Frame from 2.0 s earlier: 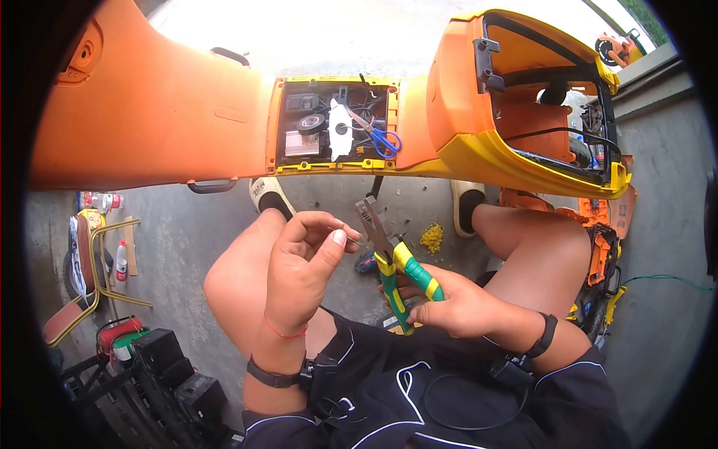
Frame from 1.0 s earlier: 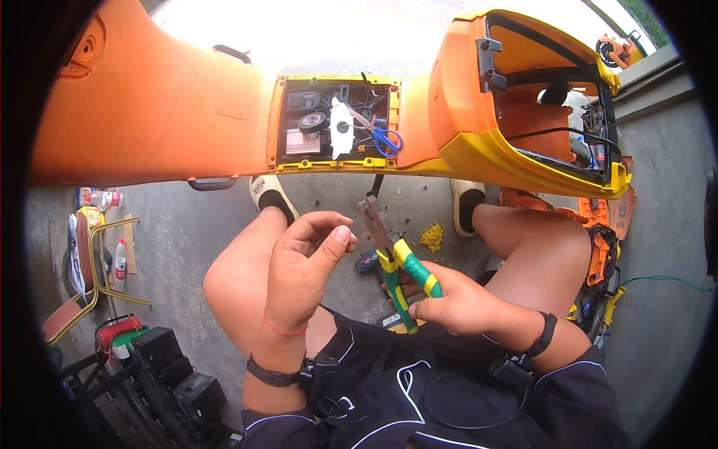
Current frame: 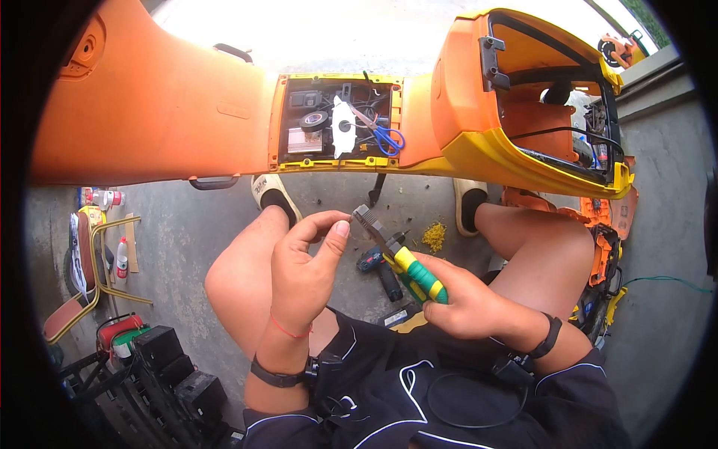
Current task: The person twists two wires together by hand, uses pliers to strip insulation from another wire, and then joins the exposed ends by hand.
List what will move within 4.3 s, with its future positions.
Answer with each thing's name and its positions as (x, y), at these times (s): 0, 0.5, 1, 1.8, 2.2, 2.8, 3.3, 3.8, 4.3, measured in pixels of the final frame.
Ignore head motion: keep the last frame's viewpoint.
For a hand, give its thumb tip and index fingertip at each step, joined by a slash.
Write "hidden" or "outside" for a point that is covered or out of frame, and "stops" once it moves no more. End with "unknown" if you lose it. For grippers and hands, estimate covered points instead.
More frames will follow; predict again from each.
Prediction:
green and yellow pliers: (399, 256) (399, 258) (397, 257) (398, 260) (409, 255) (411, 243) (412, 237) (406, 237) (413, 238)
short thin wire: (351, 219) (350, 218) (349, 219) (342, 221) (345, 229) (347, 230) (353, 225) (348, 235) (342, 227)
left hand: (346, 226)/(349, 220) (345, 225)/(348, 224) (346, 228)/(349, 225) (339, 234)/(342, 228) (343, 239)/(347, 232) (331, 229)/(348, 220) (324, 240)/(350, 214) (309, 241)/(347, 224) (336, 237)/(349, 216)
right hand: (429, 309)/(406, 253) (430, 308)/(403, 255) (429, 304)/(402, 253) (420, 297)/(410, 243) (419, 291)/(429, 239) (426, 280)/(431, 222) (430, 275)/(432, 217) (436, 260)/(424, 223) (446, 255)/(435, 217)

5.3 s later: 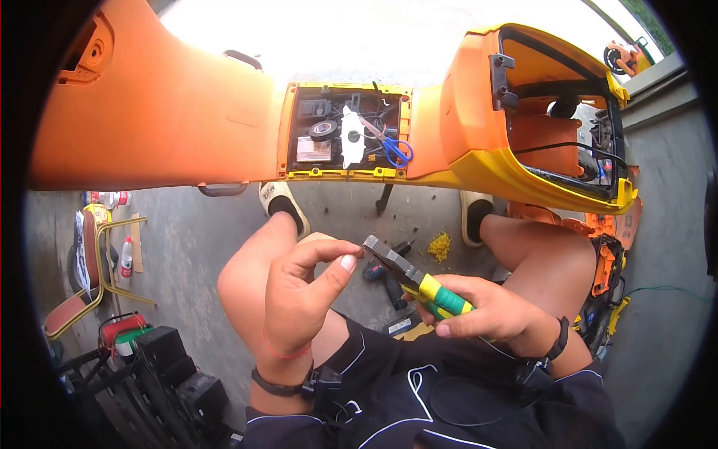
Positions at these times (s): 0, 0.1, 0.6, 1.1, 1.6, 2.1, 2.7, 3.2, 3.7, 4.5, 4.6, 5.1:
green and yellow pliers: (421, 284) (421, 284) (418, 283) (419, 277) (426, 272) (426, 276) (415, 290) (409, 269) (408, 251) (385, 270) stops
short thin wire: (361, 249) (360, 250) (355, 250) (363, 254) (367, 259) (366, 258) (359, 258) (344, 263) (264, 235) (299, 256) (326, 277) (398, 274)
left hand: (351, 264)/(359, 252) (351, 263)/(357, 251) (350, 261)/(346, 258) (357, 263)/(361, 257) (362, 269)/(363, 261) (361, 267)/(365, 262) (354, 264)/(354, 261) (334, 265)/(342, 260) (256, 240)/(269, 232) (296, 266)/(294, 257) (319, 288)/(314, 282) (396, 281)/(387, 273)
right hand: (433, 336)/(408, 298) (431, 335)/(407, 295) (432, 331)/(405, 297) (443, 309)/(415, 249) (447, 296)/(428, 241) (441, 304)/(422, 246) (439, 334)/(398, 289) (437, 311)/(399, 252) (403, 282)/(412, 251) (336, 235)/(331, 206) (344, 298)/(327, 245) (419, 289)/(422, 273)

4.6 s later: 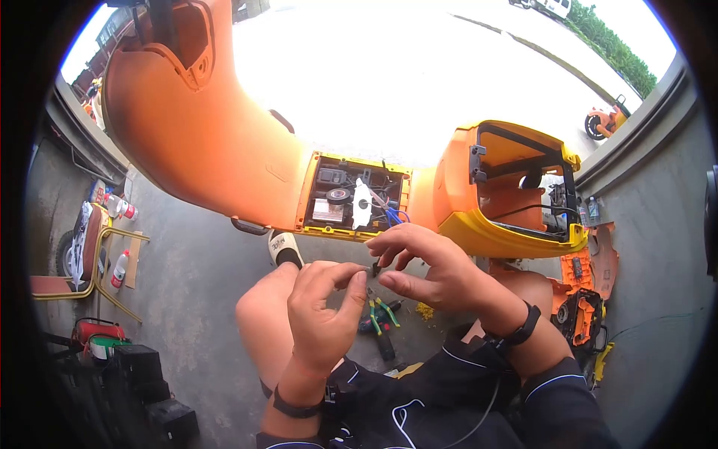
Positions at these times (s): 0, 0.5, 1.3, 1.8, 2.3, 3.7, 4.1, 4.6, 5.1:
short thin wire: (367, 271) (410, 272) (431, 269) (420, 269) (410, 287) (409, 279) (409, 282) (416, 284) (411, 276)
left hand: (361, 278)/(358, 273) (408, 280)/(402, 274) (426, 281)/(428, 274) (408, 279)/(416, 270) (407, 298)/(408, 287) (397, 286)/(399, 280) (400, 291)/(403, 282) (407, 296)/(410, 287) (403, 284)/(407, 273)
right hand: (379, 281)/(372, 249) (423, 281)/(425, 269) (442, 273)/(449, 263) (426, 264)/(427, 272) (425, 291)/(426, 280) (415, 270)/(418, 278) (429, 280)/(427, 274) (434, 285)/(435, 276) (418, 269)/(419, 275)

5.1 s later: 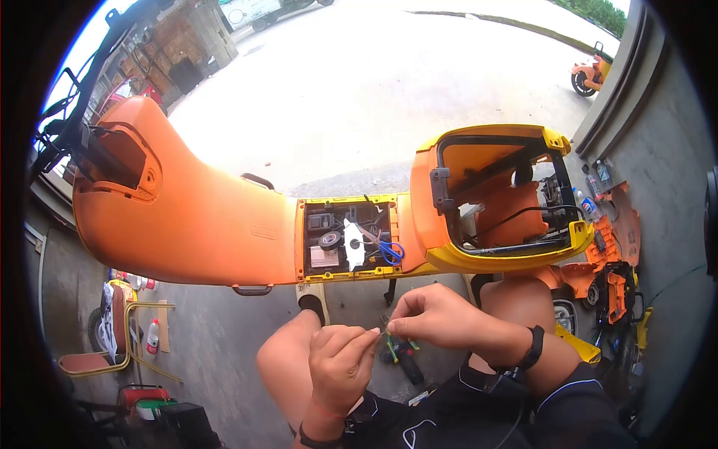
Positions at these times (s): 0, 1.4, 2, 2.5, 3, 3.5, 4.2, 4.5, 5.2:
short thin wire: (383, 332) (382, 329) (371, 327) (356, 320) (383, 328) (392, 326) (391, 327) (390, 333) (390, 327)
left hand: (377, 341)/(376, 332) (376, 339)/(373, 330) (364, 333)/(359, 330) (356, 327)/(351, 323) (378, 335)/(376, 330) (387, 336)/(383, 330) (380, 337)/(376, 332) stops
right hand: (388, 325)/(394, 328) (393, 328)/(396, 323) (395, 300)/(398, 304) (449, 318)/(454, 316) (419, 319)/(417, 301) (401, 328)/(406, 320) (397, 321)/(402, 324) (401, 338)/(395, 315) (394, 323)/(401, 325)

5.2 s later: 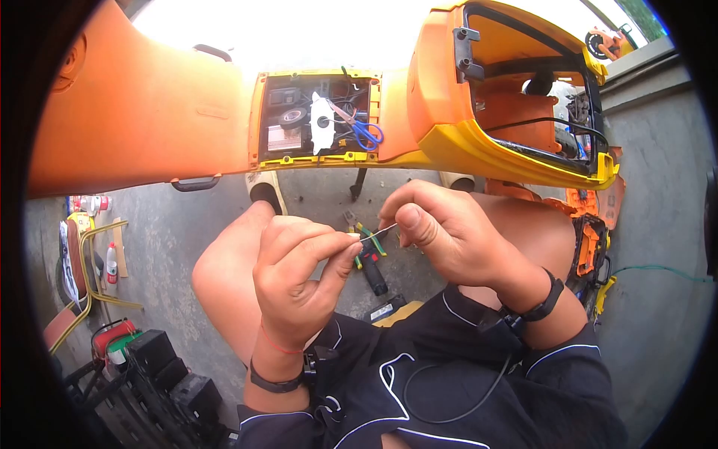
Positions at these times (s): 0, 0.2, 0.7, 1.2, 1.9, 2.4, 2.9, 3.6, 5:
short thin wire: (377, 233) (376, 241) (377, 245) (382, 245) (374, 245) (371, 246) (377, 255) (376, 240) (378, 250)
left hand: (356, 248)/(351, 240) (360, 251)/(354, 241) (362, 254)/(356, 244) (357, 256)/(351, 248) (359, 253)/(357, 245) (359, 250)/(355, 242) (370, 259)/(363, 251) (358, 251)/(352, 242) (369, 261)/(366, 250)
right hand: (386, 228)/(392, 231) (383, 255)/(382, 223) (382, 231)/(401, 253) (385, 258)/(382, 223) (377, 232)/(394, 256) (379, 254)/(389, 239) (382, 261)/(393, 250) (380, 252)/(380, 224) (382, 268)/(392, 238)

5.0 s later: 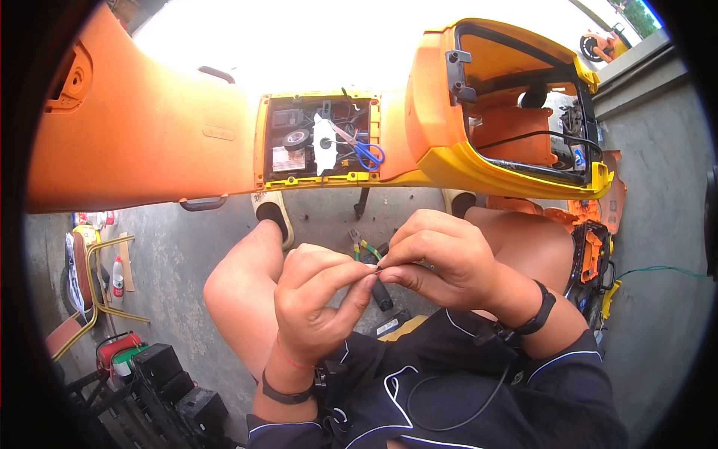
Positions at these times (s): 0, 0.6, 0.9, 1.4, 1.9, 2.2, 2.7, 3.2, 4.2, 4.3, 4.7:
right hand: (382, 286)/(390, 258) (379, 267)/(402, 269) (372, 275)/(384, 253) (376, 266)/(397, 258) (371, 267)/(396, 263) (372, 277)/(376, 255) (383, 254)/(402, 250) (380, 288)/(382, 229) (392, 250)/(406, 264) (391, 242)/(407, 270) (404, 218)/(406, 250)

